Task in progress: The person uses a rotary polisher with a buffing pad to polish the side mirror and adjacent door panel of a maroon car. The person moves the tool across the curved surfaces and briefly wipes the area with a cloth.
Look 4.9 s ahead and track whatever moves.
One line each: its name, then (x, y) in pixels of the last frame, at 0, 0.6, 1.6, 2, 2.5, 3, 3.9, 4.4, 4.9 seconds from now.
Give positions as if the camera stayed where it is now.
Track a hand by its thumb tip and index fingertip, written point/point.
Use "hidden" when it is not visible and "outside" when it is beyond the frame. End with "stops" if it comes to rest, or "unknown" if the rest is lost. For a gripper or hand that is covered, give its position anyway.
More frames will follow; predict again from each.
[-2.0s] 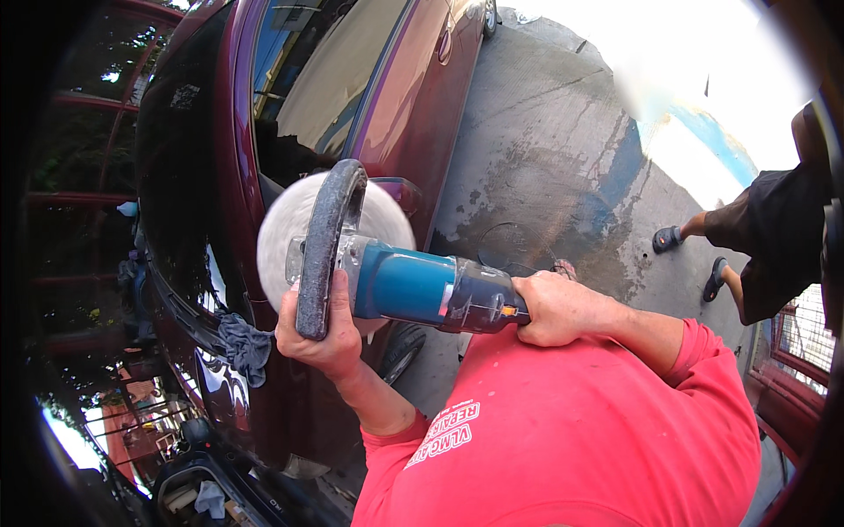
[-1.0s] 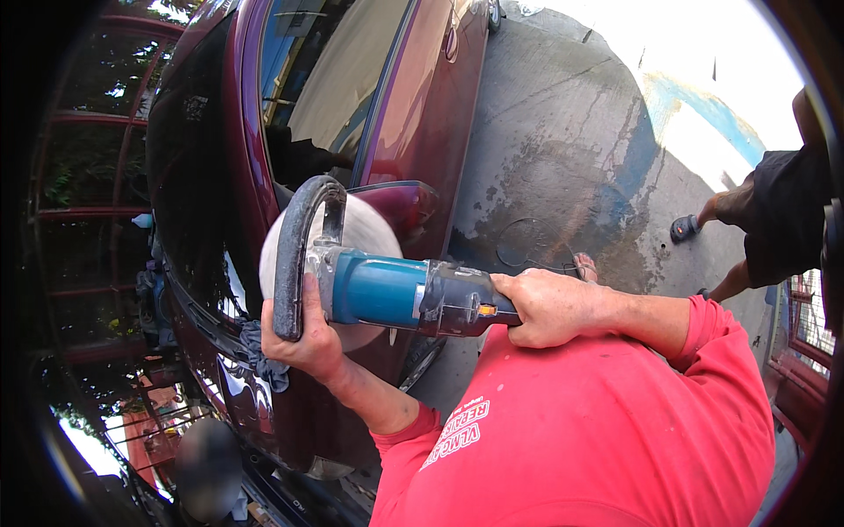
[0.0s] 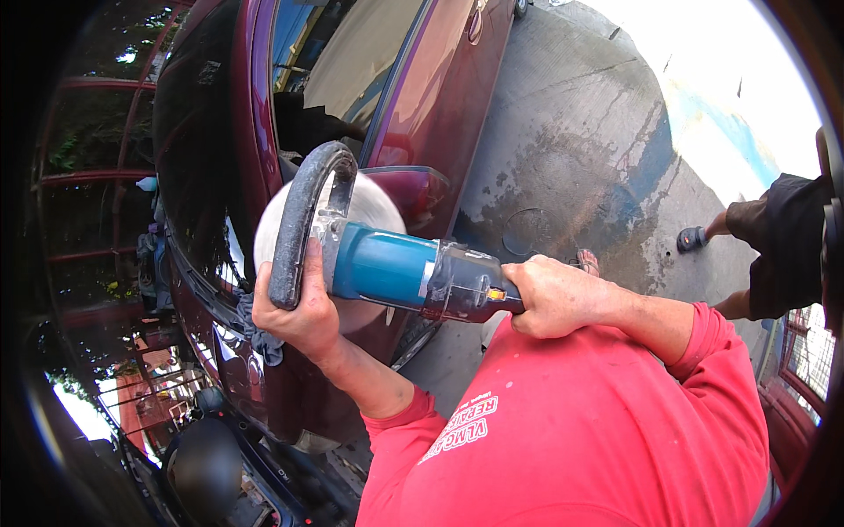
teal rotary polisher with white buffing pad: (359, 262) (461, 251) (338, 271) (363, 259) (377, 289) (484, 271) (498, 258) (438, 277) (444, 274)
left hand: (313, 237)/(303, 260) (423, 246)/(396, 271) (289, 246)/(282, 253) (322, 235)/(312, 250) (344, 297)/(315, 303) (488, 322)/(459, 311) (501, 306)/(485, 304) (445, 309)/(431, 308) (459, 315)/(445, 314)
right hand: (526, 318)/(521, 294) (578, 323)/(562, 298) (508, 322)/(504, 299) (536, 316)/(529, 295) (513, 327)/(506, 300) (577, 273)/(563, 246) (583, 248)/(569, 224) (529, 253)/(514, 231) (531, 254)/(513, 230)

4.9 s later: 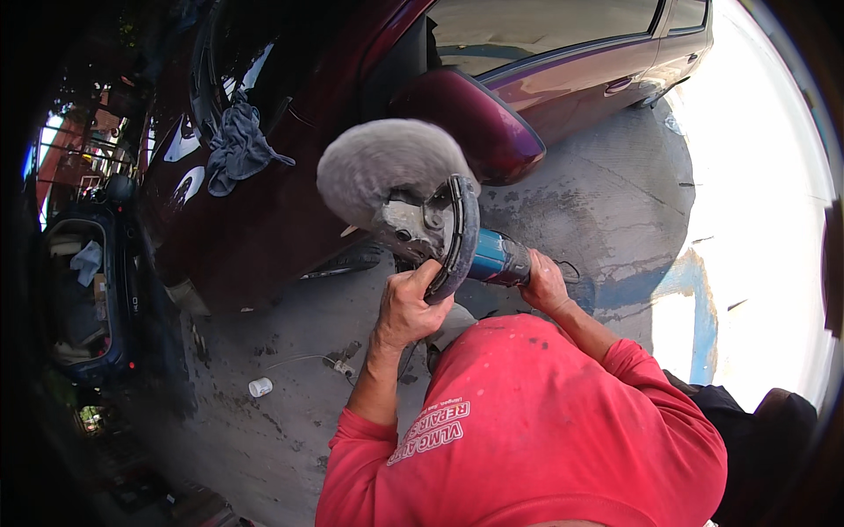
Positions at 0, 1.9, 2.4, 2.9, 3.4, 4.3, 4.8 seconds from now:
teal rotary polisher with white buffing pad: (448, 237) (543, 239) (549, 237) (607, 224) (461, 82) (423, 56) (414, 50)
left hand: (451, 287)/(441, 277) (591, 260)/(585, 261) (595, 258)/(586, 260) (627, 280)/(562, 274) (352, 44)/(300, 47) (292, 29)/(256, 50) (293, 20)/(258, 43)
right hand: (519, 280)/(522, 249) (587, 243)/(548, 229) (593, 246)/(554, 230) (636, 222)/(574, 244) (504, 68)/(499, 106) (457, 13)/(461, 43) (455, 12)/(459, 39)

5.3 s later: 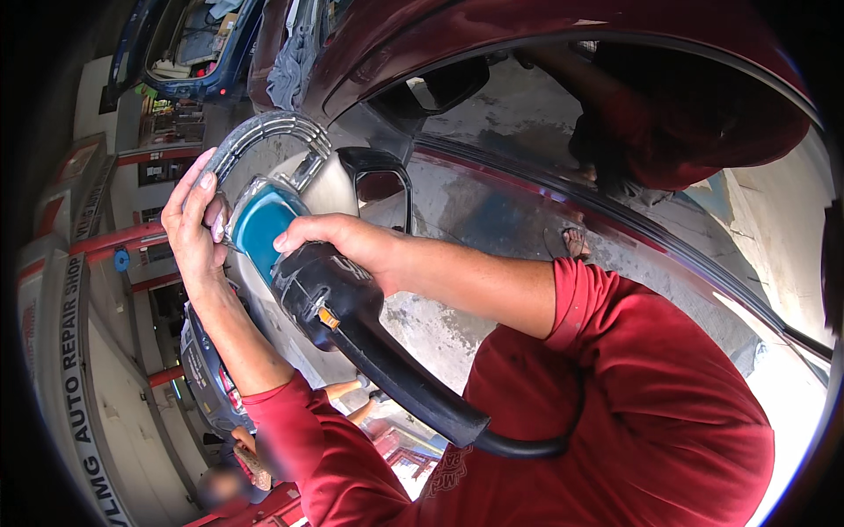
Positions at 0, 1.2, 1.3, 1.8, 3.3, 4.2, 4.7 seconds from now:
teal rotary polisher with white buffing pad: (274, 228) (253, 260) (258, 301) (271, 299) (272, 301) (308, 345) (373, 342)
left hand: (209, 176)/(211, 152) (165, 190)/(186, 211) (164, 249)/(191, 265) (183, 244)/(208, 255) (190, 273)/(214, 265) (243, 349)/(258, 326) (328, 397)/(339, 369)
right hand: (279, 241)/(277, 264) (243, 308)/(268, 258) (250, 336)/(249, 314) (262, 335)/(266, 304) (262, 337)/(275, 288) (309, 371)/(320, 320) (394, 380)/(394, 329)

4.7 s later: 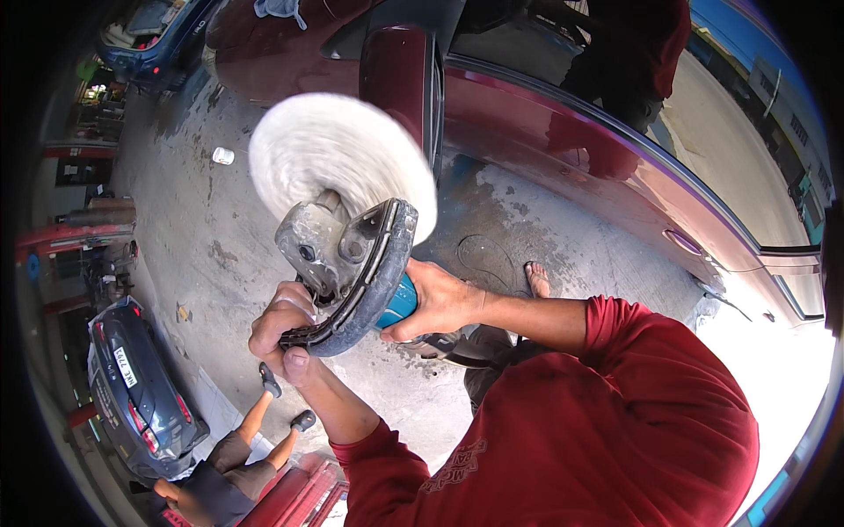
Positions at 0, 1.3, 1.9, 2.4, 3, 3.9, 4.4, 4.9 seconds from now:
teal rotary polisher with white buffing pad: (363, 270) (334, 159) (357, 239) (324, 143) (337, 193) (288, 161) (290, 203) (306, 310)
left hand: (299, 360)/(306, 319) (261, 181)/(286, 171) (289, 301)/(311, 270) (254, 159)/(277, 152) (264, 219)/(290, 203) (218, 152)/(236, 151) (254, 179)/(258, 184) (274, 297)/(278, 298)
right hand: (389, 337)/(378, 267) (336, 205)/(365, 159) (376, 297)/(385, 238) (324, 187)/(358, 135) (345, 239)/(373, 187) (280, 207)/(317, 174) (322, 252)/(350, 236) (363, 352)/(385, 334)

